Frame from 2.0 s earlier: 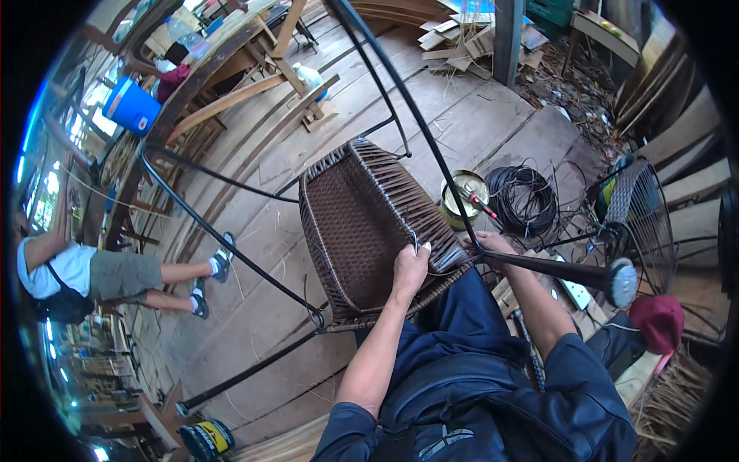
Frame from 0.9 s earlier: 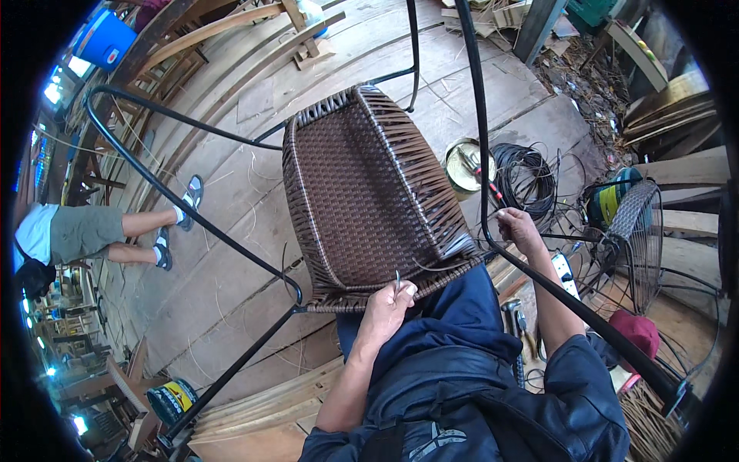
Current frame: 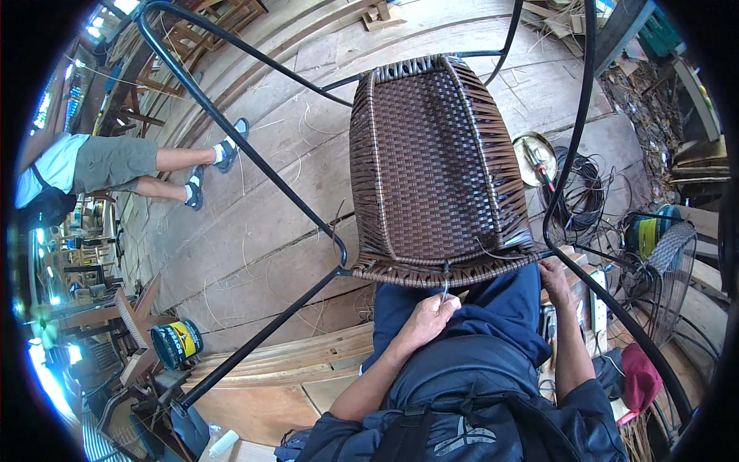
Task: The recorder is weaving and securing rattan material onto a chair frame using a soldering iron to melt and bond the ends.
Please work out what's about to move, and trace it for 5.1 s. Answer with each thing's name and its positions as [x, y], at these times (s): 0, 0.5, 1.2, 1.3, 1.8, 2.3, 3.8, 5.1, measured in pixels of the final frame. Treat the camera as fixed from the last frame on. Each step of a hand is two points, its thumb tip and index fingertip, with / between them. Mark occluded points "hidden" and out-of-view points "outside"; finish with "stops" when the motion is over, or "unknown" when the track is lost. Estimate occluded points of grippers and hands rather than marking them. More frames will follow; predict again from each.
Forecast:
brown woven rattan chair with black metal frame: [433, 167] [427, 167] [420, 165] [423, 164] [420, 162] [422, 163] [424, 172] [417, 174]
small knife with dark wrapped handle: [443, 296] [396, 324] [446, 271] [453, 266] [452, 266] [417, 275] [387, 276] [398, 269]
left hand: [455, 300]/[456, 309] [394, 306]/[419, 300] [335, 254]/[339, 251] [346, 255]/[351, 253] [358, 260]/[356, 261] [352, 264]/[356, 260] [346, 273]/[346, 271] [348, 279]/[356, 278]
right hand: [535, 263]/[532, 270] [472, 322]/[469, 310] [446, 285]/[441, 264] [453, 276]/[448, 261] [453, 270]/[451, 263] [422, 281]/[424, 272] [391, 280]/[399, 278] [409, 269]/[418, 273]

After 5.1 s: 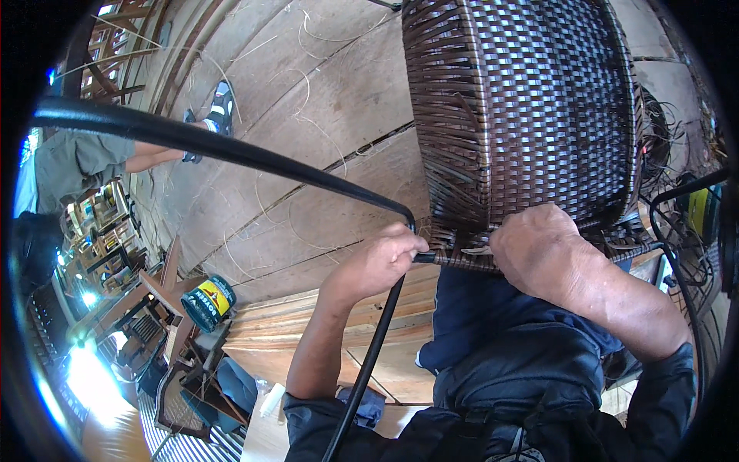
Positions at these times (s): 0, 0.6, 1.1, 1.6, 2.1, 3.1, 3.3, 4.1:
small knife with dark wrapped handle: [490, 251] hidden hidden hidden [477, 247] [488, 247] [517, 229] [560, 217]
left hand: [412, 252]/[421, 248] [409, 249]/[423, 243] [411, 246]/[423, 240] [408, 246]/[423, 240] [416, 249]/[425, 240] [430, 245]/[426, 240] [435, 247]/[430, 242] [437, 245]/[434, 238]
right hand: [506, 254]/[516, 257] [490, 251]/[498, 252] [473, 240]/[481, 234] [481, 253]/[489, 249] [488, 258]/[495, 247] [503, 251]/[506, 249] [534, 255]/[541, 247] [469, 250]/[476, 242]

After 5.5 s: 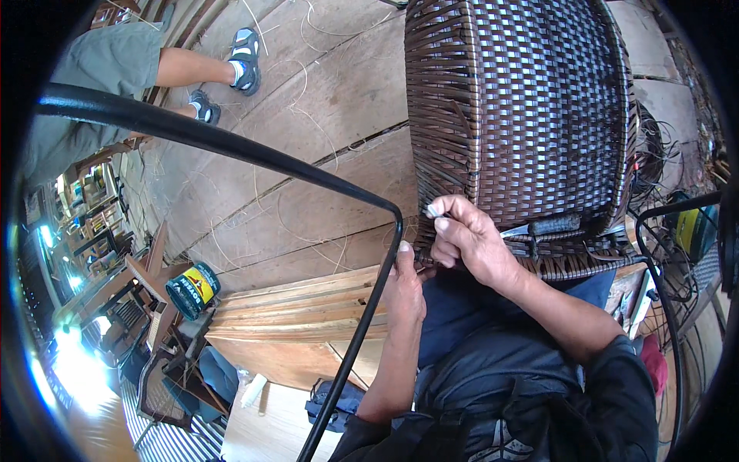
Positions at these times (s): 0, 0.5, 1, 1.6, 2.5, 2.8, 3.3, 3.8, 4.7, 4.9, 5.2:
brown woven rattan chair with black metal frame: [529, 121] [525, 123] [522, 125] [541, 121] [516, 107] [525, 105] [523, 111] [551, 137] [543, 116] [545, 114] [533, 114]
red and black soldering iron: hidden hidden hidden [639, 140] [639, 140] [616, 127] [696, 368] outside [384, 300] [414, 288] [467, 294]
left hand: [400, 243]/[411, 244] [402, 245]/[411, 252] [399, 245]/[412, 255] [393, 228]/[405, 242] [391, 232]/[400, 247] [392, 239]/[403, 252] [395, 226]/[405, 238] [466, 321]/[464, 313] [424, 334]/[407, 300] [439, 330]/[425, 301] [483, 331]/[476, 302]
right hand: [437, 225]/[428, 223] [457, 240]/[447, 241] [459, 253]/[450, 260] [470, 262]/[458, 252] [653, 209]/[651, 209] [606, 147]/[614, 155] [670, 332]/[674, 317] [613, 419]/[618, 392] [519, 273]/[517, 259] [510, 263]/[505, 244] [523, 288]/[528, 256]

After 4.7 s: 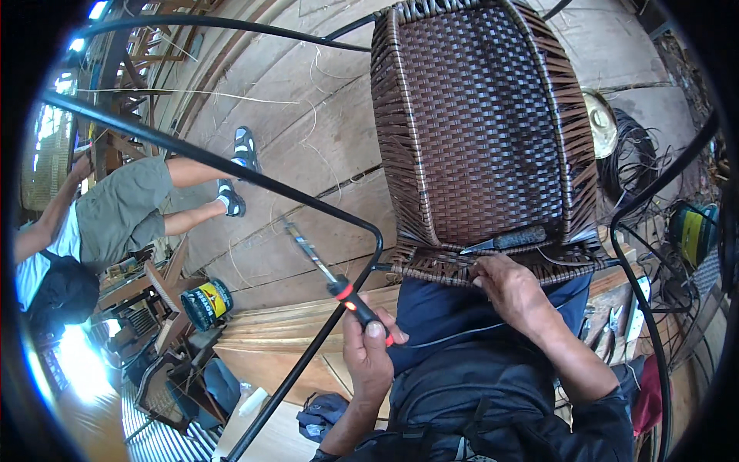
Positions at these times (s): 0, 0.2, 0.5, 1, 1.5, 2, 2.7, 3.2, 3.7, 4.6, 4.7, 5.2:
brown woven rattan chair with black metal frame: [483, 136] [488, 134] [476, 136] [482, 134] [485, 141] [483, 144] [486, 146] [483, 150] stops
red and black soldering iron: [342, 291] [370, 286] [407, 289] [454, 236] [445, 237] [449, 239] [444, 235] [445, 237] stops
left hand: [373, 324]/[365, 297] [391, 326]/[385, 302] [432, 331]/[431, 306] [473, 294]/[462, 259] [472, 301]/[473, 287] [469, 311]/[473, 296] [473, 314]/[478, 299] [473, 310]/[477, 297] stops
right hand: [474, 283]/[475, 270] [465, 273]/[460, 255] [472, 293]/[478, 264] [515, 290]/[513, 261] [492, 257]/[498, 235] [482, 254]/[495, 244] [479, 253]/[492, 243] [480, 252]/[490, 243] [482, 256]/[491, 244] [480, 257]/[486, 242] stops

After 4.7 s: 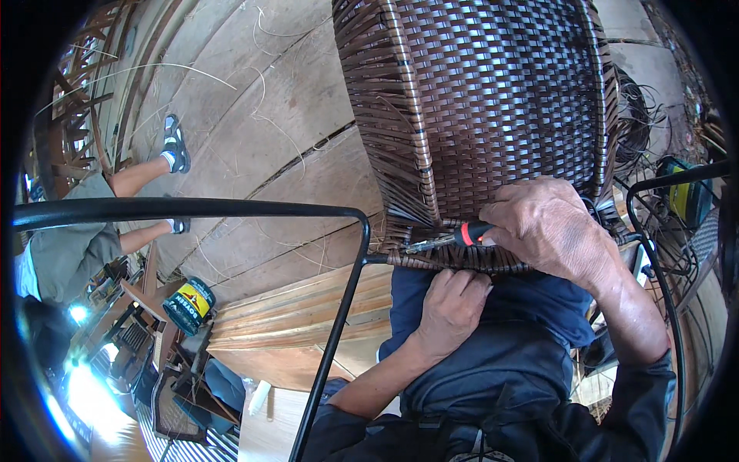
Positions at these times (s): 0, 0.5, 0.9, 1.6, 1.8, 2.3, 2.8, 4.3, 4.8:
red and black soldering iron: [466, 234] [465, 235] [465, 234] [515, 196] [525, 199] [535, 226] [547, 283] [366, 325] [374, 309]
left hand: [486, 290]/[485, 278] [485, 290]/[484, 278] [485, 290]/[485, 277] [467, 292]/[474, 272] [403, 281]/[398, 244] [392, 273]/[400, 240] [404, 277]/[406, 247] [355, 374]/[343, 348] [359, 352]/[354, 324]
right hand: [495, 241]/[498, 222] [495, 240]/[496, 219] [493, 240]/[495, 219] [538, 214]/[543, 204] [538, 220]/[541, 209] [539, 263]/[543, 233] [529, 338]/[540, 300] [469, 267]/[482, 243] [470, 262]/[466, 245]

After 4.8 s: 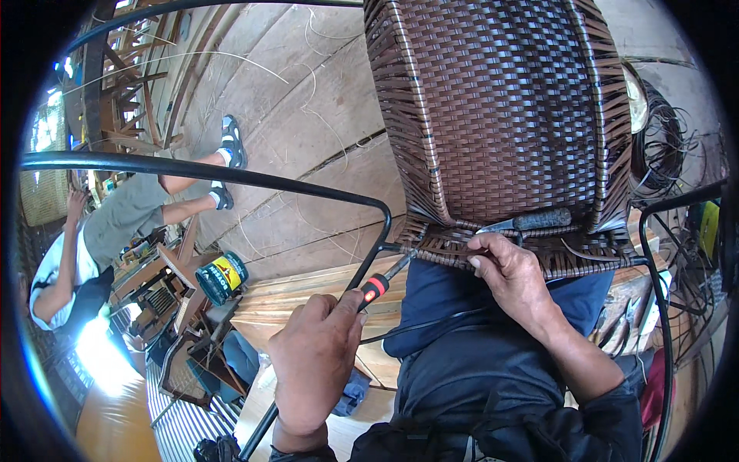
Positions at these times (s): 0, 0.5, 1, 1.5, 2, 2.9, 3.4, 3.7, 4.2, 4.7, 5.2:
right hand: [475, 261]/[474, 245] [473, 266]/[473, 257] [467, 273]/[464, 267] [465, 271]/[462, 265] [462, 275]/[463, 270] [458, 248]/[457, 245] [461, 255]/[458, 247] [463, 273]/[454, 265] [463, 277]/[452, 267] [463, 276]/[451, 266] [453, 291]/[440, 284]

